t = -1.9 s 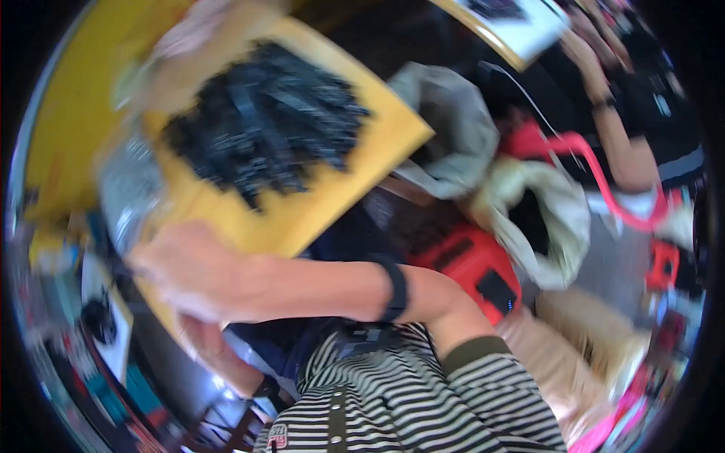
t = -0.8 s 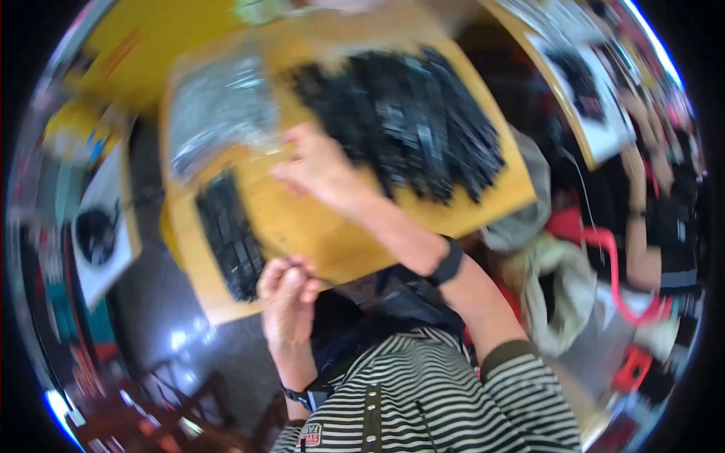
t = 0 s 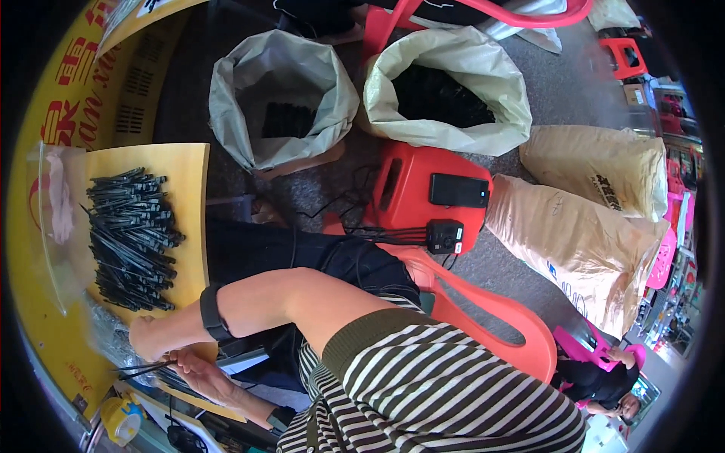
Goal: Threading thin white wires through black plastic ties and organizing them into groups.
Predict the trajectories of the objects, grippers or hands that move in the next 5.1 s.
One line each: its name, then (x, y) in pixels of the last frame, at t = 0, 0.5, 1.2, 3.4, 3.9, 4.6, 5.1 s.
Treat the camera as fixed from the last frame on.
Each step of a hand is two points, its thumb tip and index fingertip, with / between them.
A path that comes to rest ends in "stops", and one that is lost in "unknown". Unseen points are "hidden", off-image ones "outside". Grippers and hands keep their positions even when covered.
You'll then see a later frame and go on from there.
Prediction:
black hinged plastic tie: (151, 366) (152, 365) (198, 372) hidden (185, 364) (189, 375) (193, 379)
thin silver-white wire: hidden hidden (127, 339) (162, 352) (141, 346) (154, 353) (158, 347)
left hand: (170, 367)/(167, 356) (174, 369)/(169, 356) (210, 380)/(199, 365) unknown
right hand: (161, 348)/(160, 346) (156, 348)/(151, 341) (154, 343)/(162, 340) (162, 353)/(168, 350) (162, 357)/(164, 352) (202, 381)/(158, 347) (168, 356)/(167, 347)

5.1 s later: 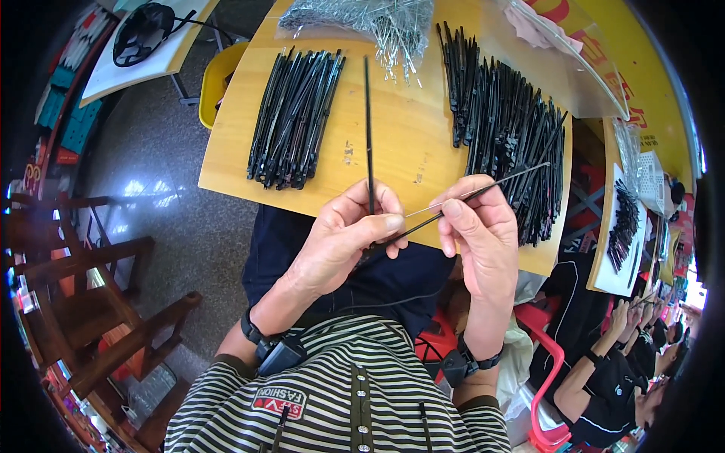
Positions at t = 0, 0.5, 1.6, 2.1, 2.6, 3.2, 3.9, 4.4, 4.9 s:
black hinged plastic tie: (370, 181) (387, 179) (423, 165) (318, 118) hidden hidden hidden hidden hidden
thin silver-white wire: (476, 190) (475, 166) (467, 166) hidden hidden hidden hidden hidden hidden
black hinged plastic tie: hidden hidden hidden hidden hidden (532, 169) (547, 181) (541, 212) (498, 261)
left hand: (396, 214)/(395, 209) (412, 204)/(411, 207) (419, 203)/(421, 205) (304, 147)/(301, 136) (262, 130)/(260, 116) (296, 132)/(295, 111) (446, 225)/(451, 217) (494, 225)/(499, 224) (468, 281)/(469, 292)
right hand: (460, 200)/(458, 190) (457, 191)/(444, 175) (440, 190)/(441, 186) (430, 183)/(433, 158) (475, 184)/(479, 171) (526, 173)/(539, 170) (546, 175)/(535, 178) (562, 190)/(544, 198) (520, 227)/(504, 241)

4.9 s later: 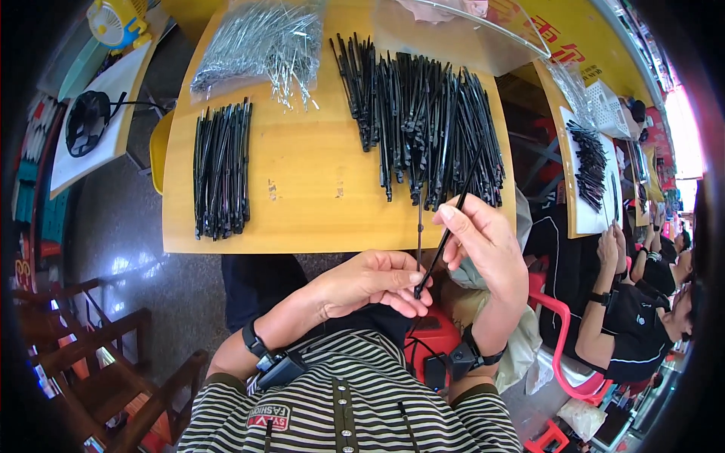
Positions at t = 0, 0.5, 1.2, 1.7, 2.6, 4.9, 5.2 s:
black hinged plastic tie: (442, 246) (439, 296) (345, 199) (327, 175) (342, 173) (327, 191) (325, 188)
thin silver-white wire: hidden hidden hidden hidden (308, 89) (375, 152) (377, 153)
left hand: (418, 274)/(426, 283) (404, 324)/(419, 328) (328, 240)/(360, 238) (313, 214)/(334, 205) (328, 214)/(346, 202) (327, 229)/(335, 186) (328, 227)/(335, 185)
right hand: (450, 206)/(442, 224) (435, 264)/(431, 274) (347, 160)/(331, 178) (339, 82)/(347, 88) (325, 102)/(333, 111) (382, 152)/(373, 151) (389, 151)/(377, 149)

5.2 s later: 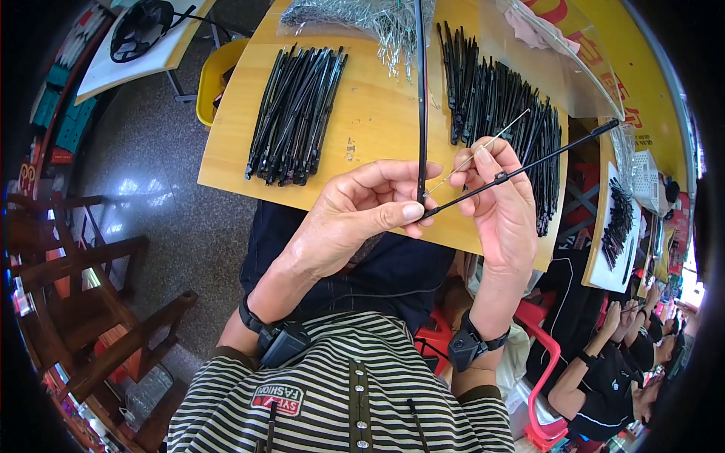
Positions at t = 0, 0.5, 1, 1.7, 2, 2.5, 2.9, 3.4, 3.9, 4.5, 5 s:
black hinged plastic tie: (423, 168) (421, 165) (417, 164) (400, 155) (402, 154) (406, 154) (406, 169) (410, 177) (411, 176) (444, 157) (435, 155)
thin silver-white wire: (478, 152) (477, 150) (472, 150) (471, 148) (459, 150) (479, 131) (490, 155) (501, 149) (497, 163) (497, 158) (477, 151)
left hand: (418, 208)/(429, 168) (417, 206)/(427, 168) (415, 205)/(424, 171) (407, 197)/(411, 168) (407, 198)/(409, 171) (405, 195)/(413, 172) (407, 206)/(408, 183) (421, 197)/(425, 204) (422, 204)/(421, 210) (437, 194)/(438, 191) (424, 184)/(424, 183)
right hand: (491, 154)/(478, 148) (487, 154)/(474, 148) (481, 154)/(471, 150) (476, 153)/(471, 152) (469, 148)/(465, 150) (475, 140)/(470, 143) (499, 153)/(488, 157) (526, 157)/(494, 149) (515, 162)/(486, 157) (472, 174)/(467, 173) (448, 174)/(450, 170)

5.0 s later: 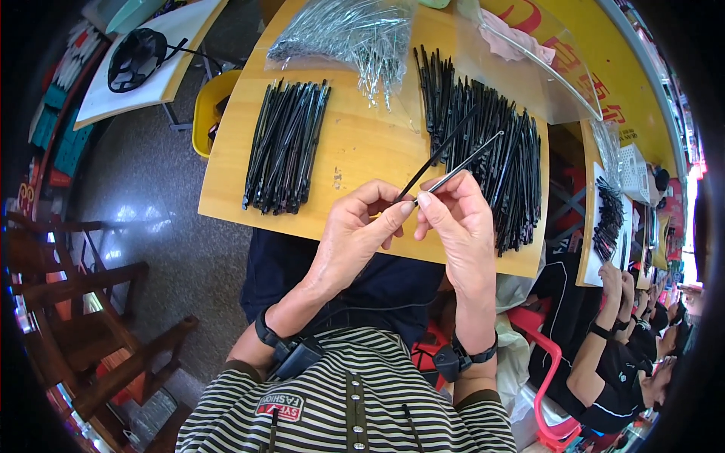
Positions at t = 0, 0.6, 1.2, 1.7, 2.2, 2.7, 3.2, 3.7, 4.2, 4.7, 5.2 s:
black hinged plastic tie: (417, 178) (337, 148) hidden hidden hidden hidden hidden hidden hidden hidden hidden
thin silver-white wire: (455, 171) (368, 137) hidden hidden hidden hidden hidden hidden hidden hidden hidden
thin silver-white wire: hidden hidden (393, 100) (403, 141) (432, 139) (418, 129) (467, 137) (447, 143) (450, 137) (488, 164) (485, 165)
black hinged plastic tie: hidden hidden hidden hidden hidden (419, 113) (419, 137) (407, 162) (403, 167) (425, 190) (428, 191)
left hand: (408, 205)/(409, 204) (337, 178)/(340, 170) (267, 157)/(264, 149) (320, 152)/(321, 141) (421, 121)/(412, 114) (424, 122)/(407, 124) (421, 156)/(408, 161) (396, 176)/(397, 172) (397, 190)/(404, 180) (414, 218)/(417, 192) (413, 229)/(419, 191)
right hand: (429, 195)/(431, 191) (387, 163)/(393, 155) (403, 124)/(409, 120) (422, 188)/(427, 187) (456, 196)/(459, 197) (454, 180)/(454, 182) (464, 182)/(459, 185) (445, 185)/(440, 188) (430, 181)/(425, 180) (467, 184)/(459, 182) (468, 189)/(456, 191)

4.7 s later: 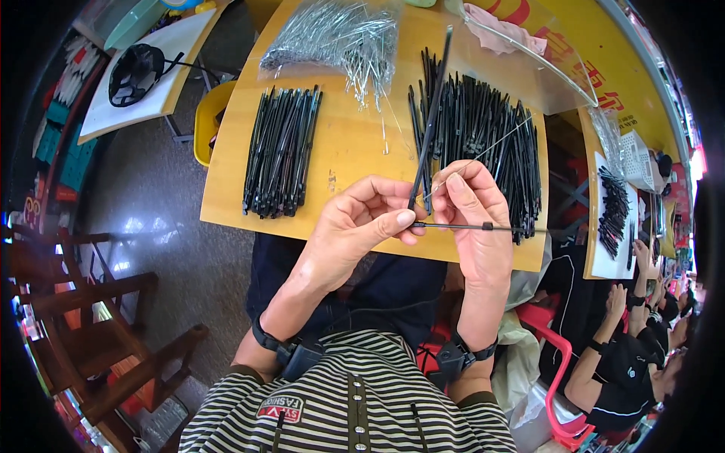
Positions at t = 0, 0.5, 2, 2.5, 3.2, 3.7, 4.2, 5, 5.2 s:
thin silver-white wire: (478, 156) (474, 157) (449, 166) (442, 164) (437, 152) (453, 143) (468, 154) (466, 172) (470, 168)
black hinged plastic tie: (416, 187) (417, 187) (420, 184) (423, 191) (411, 187) (394, 180) (391, 181) (397, 183) (403, 187)
left hand: (406, 215)/(408, 190) (404, 226)/(408, 188) (408, 225)/(410, 194) (405, 230)/(409, 201) (400, 222)/(403, 191) (393, 204)/(394, 186) (387, 200)/(394, 192) (389, 210)/(391, 206) (394, 212)/(396, 207)
right hand: (458, 177)/(450, 176) (458, 183)/(446, 185) (446, 180)/(442, 188) (440, 182)/(437, 191) (437, 169)/(433, 177) (437, 169)/(435, 174) (442, 176)/(439, 180) (461, 176)/(451, 159) (462, 177)/(455, 167)

